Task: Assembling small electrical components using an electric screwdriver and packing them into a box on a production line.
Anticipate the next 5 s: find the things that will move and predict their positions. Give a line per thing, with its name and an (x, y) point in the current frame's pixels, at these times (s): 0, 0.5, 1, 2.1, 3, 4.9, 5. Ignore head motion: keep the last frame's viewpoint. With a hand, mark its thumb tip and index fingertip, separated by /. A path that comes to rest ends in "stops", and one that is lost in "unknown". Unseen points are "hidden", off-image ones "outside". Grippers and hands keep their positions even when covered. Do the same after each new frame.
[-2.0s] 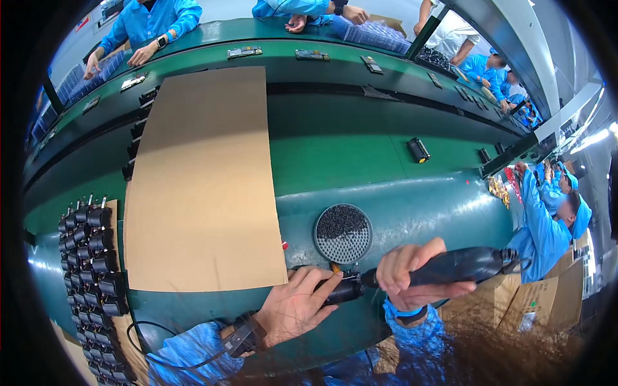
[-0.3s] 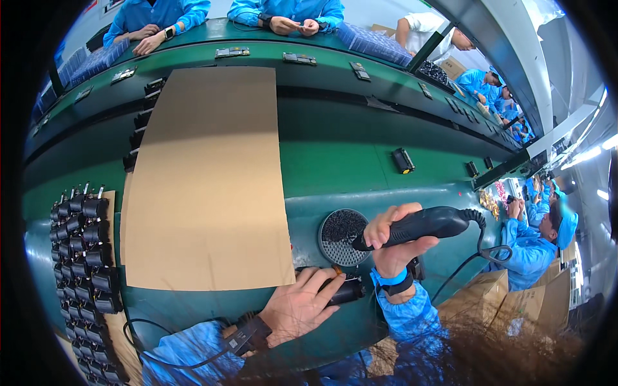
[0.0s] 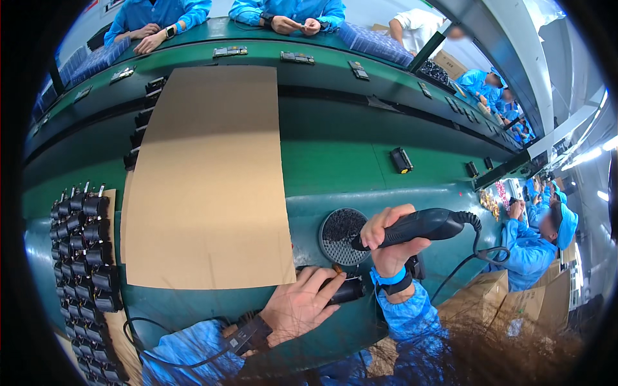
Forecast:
black electric screwdriver: (413, 228) (438, 275) (417, 287) (414, 286) (446, 258) (419, 238) (436, 243)
black cylindrical component: (342, 289) (339, 289) (338, 291) (337, 290) (345, 290) (247, 354) (230, 353)
left hand: (335, 311)/(342, 277) (334, 308)/(332, 272) (333, 308)/(332, 273) (333, 308)/(332, 272) (326, 303)/(328, 272) (232, 349)/(227, 324) (230, 356)/(210, 329)
right hand: (433, 248)/(388, 216) (470, 293)/(417, 266) (443, 316)/(392, 279) (439, 317)/(385, 279) (475, 278)/(431, 247) (422, 256)/(395, 229) (434, 253)/(411, 229)

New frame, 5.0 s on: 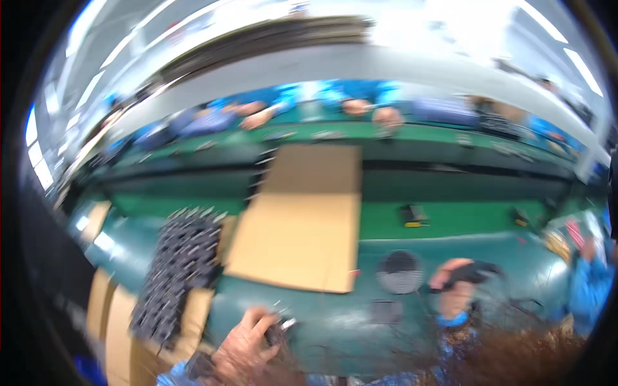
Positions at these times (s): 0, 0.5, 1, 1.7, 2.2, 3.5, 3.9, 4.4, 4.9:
black electric screwdriver: (464, 275) (455, 275) (454, 277) (455, 278) (458, 274) (454, 271) (461, 261) (452, 257) (462, 265)
black cylindrical component: (276, 330) (194, 307) (197, 288) (192, 298) hidden (191, 299) stops
black cylindrical component: (412, 215) (412, 215) (412, 215) (412, 215) (412, 215) (385, 305) (381, 305) stops
left hand: (276, 346)/(270, 320) (204, 316)/(191, 300) (211, 279)/(201, 266) (208, 295)/(208, 283) (311, 261)/(322, 238) (372, 329)/(382, 302) stops
right hand: (457, 282)/(445, 266) (460, 284)/(445, 267) (460, 286)/(444, 268) (460, 290)/(444, 270) (441, 277)/(447, 263) (458, 282)/(443, 259) (483, 278)/(444, 256) (474, 270)/(438, 253) (492, 283)/(450, 259)

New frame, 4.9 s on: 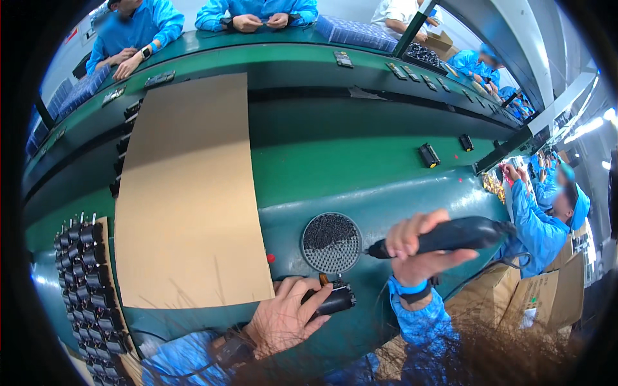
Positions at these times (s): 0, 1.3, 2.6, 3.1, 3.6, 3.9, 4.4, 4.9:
black electric screwdriver: (439, 237) (417, 291) (427, 224) (448, 238) (405, 295) (403, 290) (403, 291) (398, 294)
right hand: (479, 262)/(422, 228) (445, 319)/(381, 294) (461, 243)/(409, 215) (491, 254)/(440, 227) (457, 321)/(383, 293) (450, 314)/(377, 288) (450, 314)/(377, 288) (446, 320)/(369, 292)

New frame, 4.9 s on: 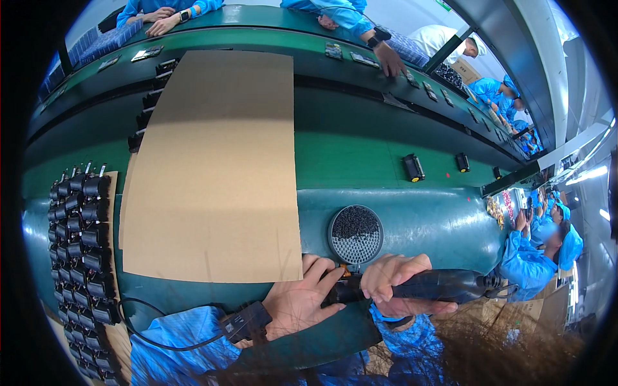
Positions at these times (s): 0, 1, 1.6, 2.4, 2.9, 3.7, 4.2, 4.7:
black electric screwdriver: (425, 287) (460, 248) (464, 251) (460, 255) (464, 251) (461, 248) (458, 255) (448, 246)
black cylindrical component: (346, 289) (350, 289) (289, 330) (118, 337) (113, 335) stops
black cylindrical component: (413, 168) (413, 168) (413, 168) (413, 168) (413, 168) (389, 252) (356, 292) (350, 290)
left hand: (339, 306)/(340, 271) (337, 309)/(339, 275) (293, 347)/(300, 325) (130, 338)/(97, 316) (299, 249)/(325, 204) (350, 273)/(372, 228) (339, 312)/(352, 280) (335, 311)/(348, 279)
right hand: (462, 314)/(401, 282) (493, 261)/(459, 240) (491, 260)/(458, 243) (492, 260)/(461, 245) (484, 263)/(445, 242) (482, 260)/(440, 242) (484, 275)/(443, 246) (477, 274)/(417, 237)

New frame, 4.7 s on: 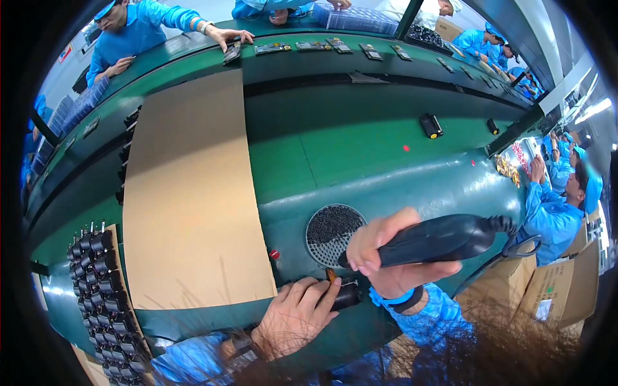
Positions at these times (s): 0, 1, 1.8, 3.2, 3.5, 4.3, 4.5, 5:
black electric screwdriver: (425, 243) (440, 258) (427, 285) (401, 248) (397, 250) (418, 262) (435, 290) (421, 297)
left hand: (332, 317)/(336, 284) (336, 317)/(334, 283) (335, 317)/(337, 284) (335, 321)/(336, 282) (335, 322)/(336, 283) (336, 318)/(331, 280) (335, 317)/(324, 280) (333, 317)/(325, 281)
right hand: (468, 272)/(383, 237) (480, 280)/(401, 249) (472, 313)/(397, 285) (448, 281)/(369, 244) (442, 284)/(364, 247) (461, 295)/(386, 257) (481, 312)/(408, 289) (418, 285)/(384, 305)

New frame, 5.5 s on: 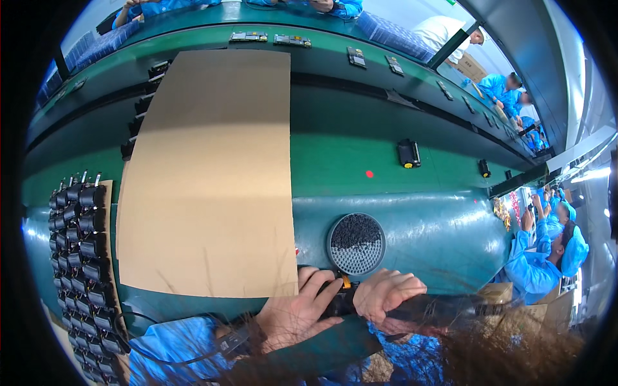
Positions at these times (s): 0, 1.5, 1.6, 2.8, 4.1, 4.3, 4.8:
black electric screwdriver: (427, 309) (463, 271) (463, 271) (464, 278) (465, 266) (460, 261) (431, 250)
black cylindrical component: (341, 301) (276, 338) (270, 346) (125, 367) outside outside hidden
black cylindrical component: (408, 153) (408, 153) (408, 153) (408, 153) (408, 153) (408, 153) (352, 156)
left hand: (339, 321)/(337, 284) (294, 356)/(293, 333) (284, 362)/(281, 337) (138, 367)/(119, 356) (226, 358)/(188, 325) (337, 221)/(369, 181) (328, 156)/(348, 143)
right hand: (437, 328)/(392, 308) (493, 273)/(460, 263) (493, 273)/(461, 263) (496, 279)/(462, 268) (479, 284)/(437, 252) (463, 279)/(429, 251) (424, 262)/(407, 252)

